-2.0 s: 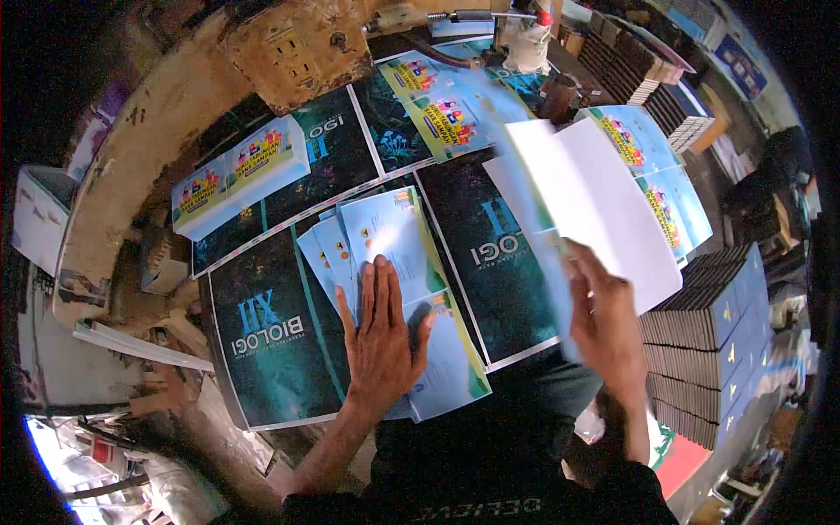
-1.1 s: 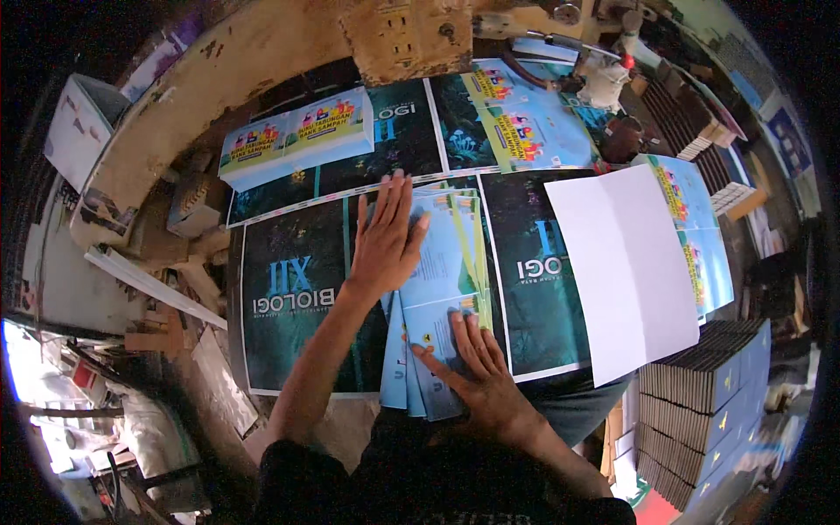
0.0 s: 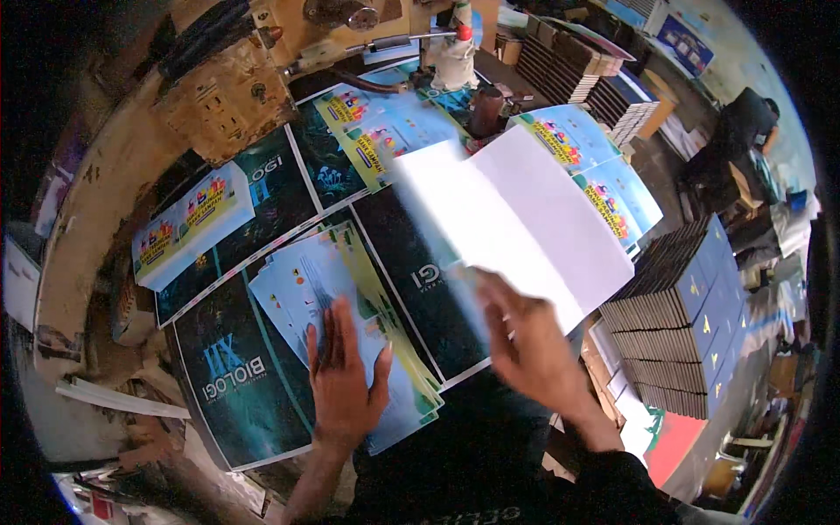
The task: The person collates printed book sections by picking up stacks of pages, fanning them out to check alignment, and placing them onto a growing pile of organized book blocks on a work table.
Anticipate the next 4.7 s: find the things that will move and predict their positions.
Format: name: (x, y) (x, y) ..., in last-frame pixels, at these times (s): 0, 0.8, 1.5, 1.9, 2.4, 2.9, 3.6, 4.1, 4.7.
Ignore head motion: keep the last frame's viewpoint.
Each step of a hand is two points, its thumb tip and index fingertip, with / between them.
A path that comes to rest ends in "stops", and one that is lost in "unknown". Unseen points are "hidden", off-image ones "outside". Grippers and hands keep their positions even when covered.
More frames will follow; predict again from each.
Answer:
blue cover sheet with white back: (483, 243) (358, 333) hidden hidden hidden hidden hidden hidden hidden
blue cover sheet with white back: hidden hidden (522, 234) (385, 321) (367, 334) hidden hidden hidden hidden
blue cover sheet with white back: hidden hidden hidden (537, 233) (543, 222) (354, 326) hidden hidden hidden
blue cover sheet with white back: hidden hidden hidden hidden hidden (530, 233) (363, 335) (361, 326) hidden
left hand: (384, 350)/(345, 302) (407, 363)/(352, 308) (360, 341)/(333, 298) (371, 338)/(321, 280) (369, 344)/(343, 299) (362, 341)/(329, 294) (277, 297)/(247, 267) (345, 281)/(324, 233) (314, 242)/(299, 221)
right hand: (492, 316)/(476, 270) (510, 296)/(519, 268) (499, 290)/(521, 250) (439, 351)/(423, 315) (504, 296)/(504, 260) (378, 405)/(393, 323) (378, 414)/(371, 345) (361, 397)/(374, 325) (373, 403)/(343, 358)

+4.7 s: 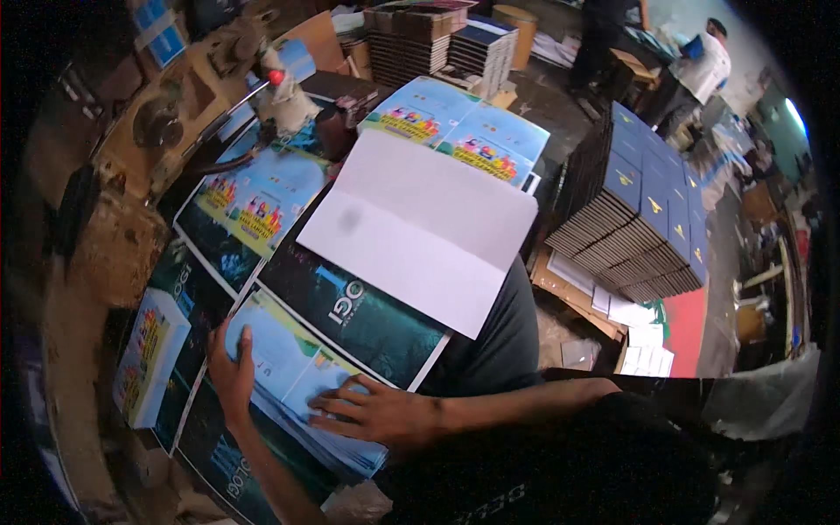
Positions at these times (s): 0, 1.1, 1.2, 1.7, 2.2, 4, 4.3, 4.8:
stack of folded light-blue covers: (304, 381) (287, 393) stops
blue cover sheet with white back: (420, 228) (420, 228) (420, 228) (420, 228) (420, 228) (409, 222) (360, 243) (314, 379)
left hand: (245, 332)/(226, 320) (263, 355)/(234, 334) (297, 374)/(268, 348) (334, 370)/(287, 358) (333, 375)/(284, 362) (347, 376)/(284, 358) (328, 386)/(277, 365) (335, 387)/(278, 368)
right hand: (363, 441)/(313, 418) (318, 471)/(289, 423) (322, 445)/(300, 404) (262, 58)/(260, 24) (227, 28)/outside (403, 321)/(405, 244) (405, 330)/(365, 280) (412, 302)/(414, 252)

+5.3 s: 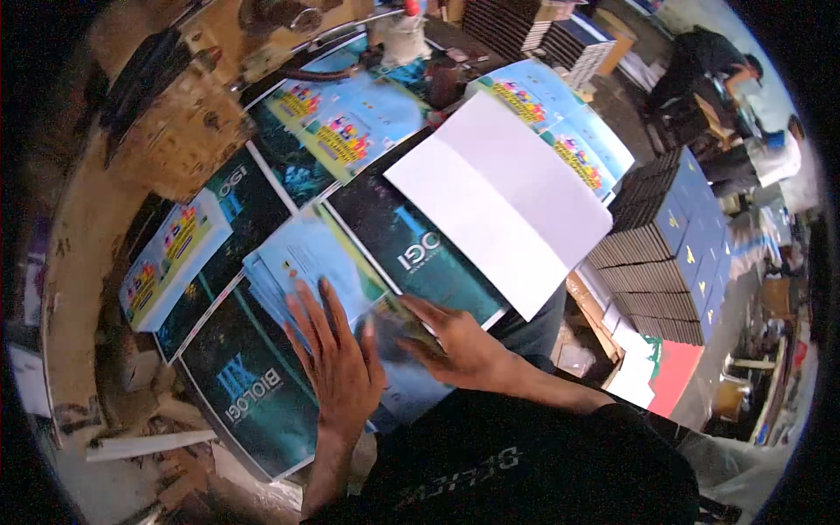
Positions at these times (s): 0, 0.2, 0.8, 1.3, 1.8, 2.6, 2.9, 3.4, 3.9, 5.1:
stack of folded light-blue covers: (344, 315) (344, 315) (344, 315) (344, 315) (344, 315) (344, 315) (344, 315) (344, 315) (327, 326) (321, 332)
blue cover sheet with white back: hidden hidden (502, 200) (378, 293) (357, 315) hidden hidden hidden hidden hidden
blue cover sheet with white back: hidden hidden hidden (508, 199) (508, 196) (352, 315) hidden hidden hidden hidden
blue cover sheet with white back: hidden hidden hidden hidden hidden (503, 197) (372, 308) (348, 318) hidden hidden
left hand: (367, 324)/(316, 285) (363, 330)/(322, 298) (361, 325)/(321, 288) (374, 327)/(311, 284) (388, 336)/(324, 305) (411, 356)/(324, 298) (363, 323)/(310, 280) (313, 275)/(286, 245) (291, 294)/(241, 296) (351, 341)/(287, 341)
right hand: (412, 336)/(407, 294) (468, 269)/(497, 218) (429, 312)/(434, 266) (449, 326)/(428, 289) (513, 264)/(505, 224) (517, 266)/(503, 229) (422, 324)/(412, 284) (397, 404)/(377, 333) (400, 400)/(383, 306) (390, 425)/(363, 331)

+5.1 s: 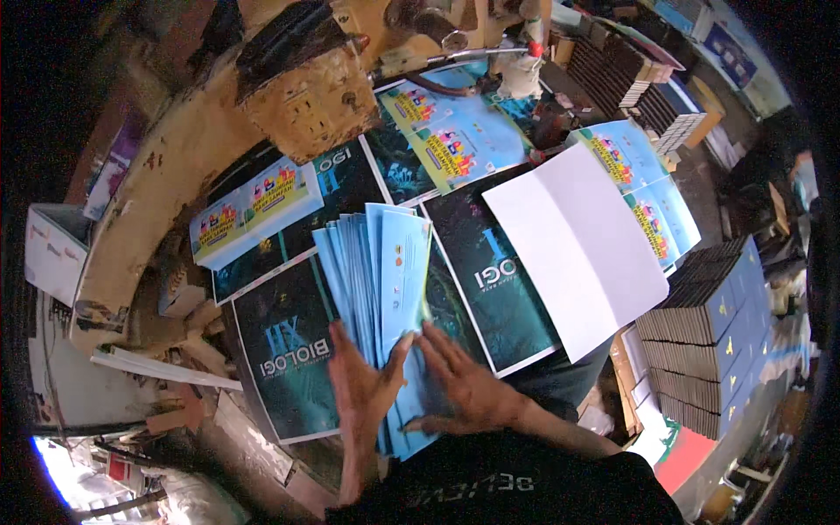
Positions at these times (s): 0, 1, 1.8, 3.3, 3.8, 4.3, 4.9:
stack of folded light-blue covers: (385, 322) (370, 319) (373, 323) (412, 324) stops
blue cover sheet with white back: (577, 247) (577, 247) (577, 247) (531, 256) (426, 320) hidden hidden
blue cover sheet with white back: hidden hidden hidden hidden (573, 243) (563, 243) (430, 328)
left hand: (408, 339)/(345, 322) (374, 340)/(331, 322) (383, 239)/(360, 201) (435, 338)/(400, 291) (430, 326)/(392, 285) (454, 358)/(407, 297) (437, 335)/(403, 290)
right hand: (417, 426)/(422, 333) (396, 445)/(395, 348) (376, 420)/(384, 347) (538, 322)/(528, 286) (540, 301)/(567, 263) (561, 303)/(560, 299) (505, 309)/(537, 263)

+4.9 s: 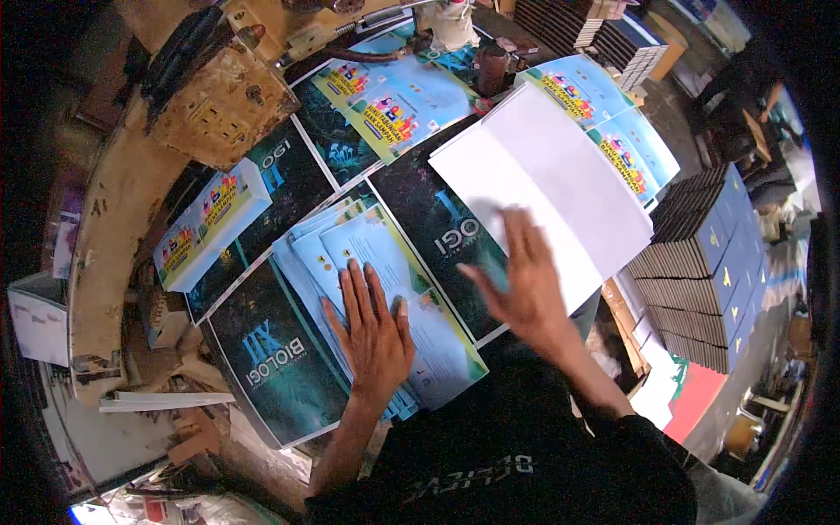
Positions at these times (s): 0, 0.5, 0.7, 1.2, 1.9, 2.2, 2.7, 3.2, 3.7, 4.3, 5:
blue cover sheet with white back: (543, 194) (406, 288) (397, 307) hidden hidden hidden hidden hidden hidden hidden hidden
blue cover sheet with white back: hidden (545, 196) (545, 196) (466, 232) (374, 311) hidden hidden hidden hidden hidden hidden
blue cover sheet with white back: hidden hidden hidden hidden (450, 257) (379, 301) (371, 303) (371, 303) (371, 303) hidden hidden
blue cover sheet with white back: hidden hidden hidden hidden (537, 191) (537, 191) (537, 191) (537, 191) (544, 188) (387, 305) hidden
blue cover sheet with white back: hidden hidden hidden hidden hidden hidden hidden hidden hidden (542, 190) (387, 299)
left hand: (409, 310)/(365, 271) (403, 309)/(348, 261) (416, 319)/(365, 275) (405, 323)/(364, 279) (409, 311)/(364, 276) (394, 297)/(348, 259) (337, 260)/(307, 230) (390, 303)/(351, 270) (402, 317)/(363, 280) (400, 308)/(356, 274) (410, 310)/(355, 274)
right hand: (474, 271)/(500, 217) (454, 307)/(442, 270) (464, 283)/(477, 236) (494, 279)/(479, 256) (493, 266)/(486, 217) (415, 321)/(418, 267) (426, 388)/(389, 332) (424, 380)/(398, 362) (533, 245)/(523, 221) (517, 243)/(528, 211) (517, 240)/(536, 201)

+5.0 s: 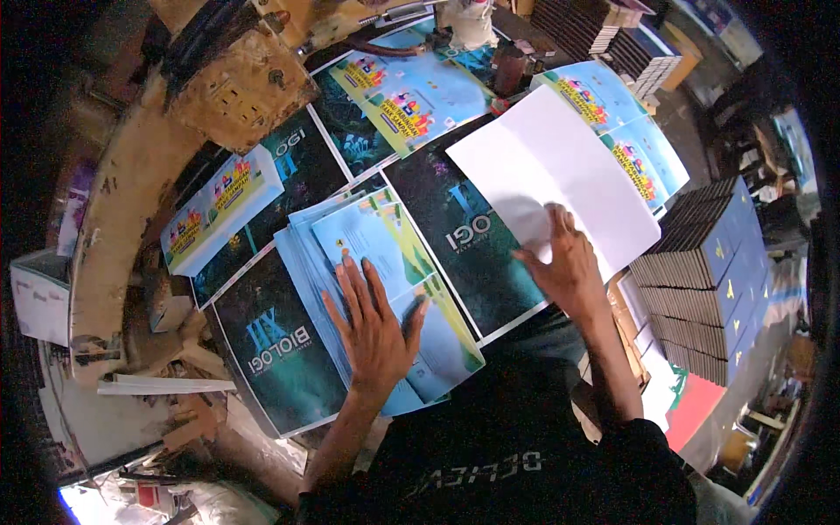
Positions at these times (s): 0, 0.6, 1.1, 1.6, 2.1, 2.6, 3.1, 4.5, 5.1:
blue cover sheet with white back: (555, 190) (395, 295) hidden hidden hidden hidden hidden hidden hidden
blue cover sheet with white back: hidden (557, 194) (448, 261) (395, 291) hidden hidden hidden hidden hidden
blue cover sheet with white back: hidden hidden (559, 193) (559, 185) (404, 299) hidden hidden hidden hidden
blue cover sheet with white back: hidden hidden hidden hidden (560, 188) (423, 283) (393, 297) hidden hidden
blue cover sheet with white back: hidden hidden hidden hidden hidden (574, 195) (559, 187) (387, 297) hidden
left hand: (419, 303)/(366, 265) (414, 300)/(366, 259) (421, 304)/(371, 252) (422, 309)/(370, 264) (414, 308)/(361, 261) (419, 296)/(358, 241) (402, 303)/(371, 263) (381, 270)/(351, 233) (374, 340)/(347, 290)
right hand: (529, 239)/(550, 201) (472, 279)/(484, 243) (491, 280)/(476, 260) (538, 250)/(545, 216) (488, 253)/(506, 220) (476, 302)/(465, 275) (546, 247)/(545, 227) (426, 363)/(408, 313) (433, 372)/(416, 292)

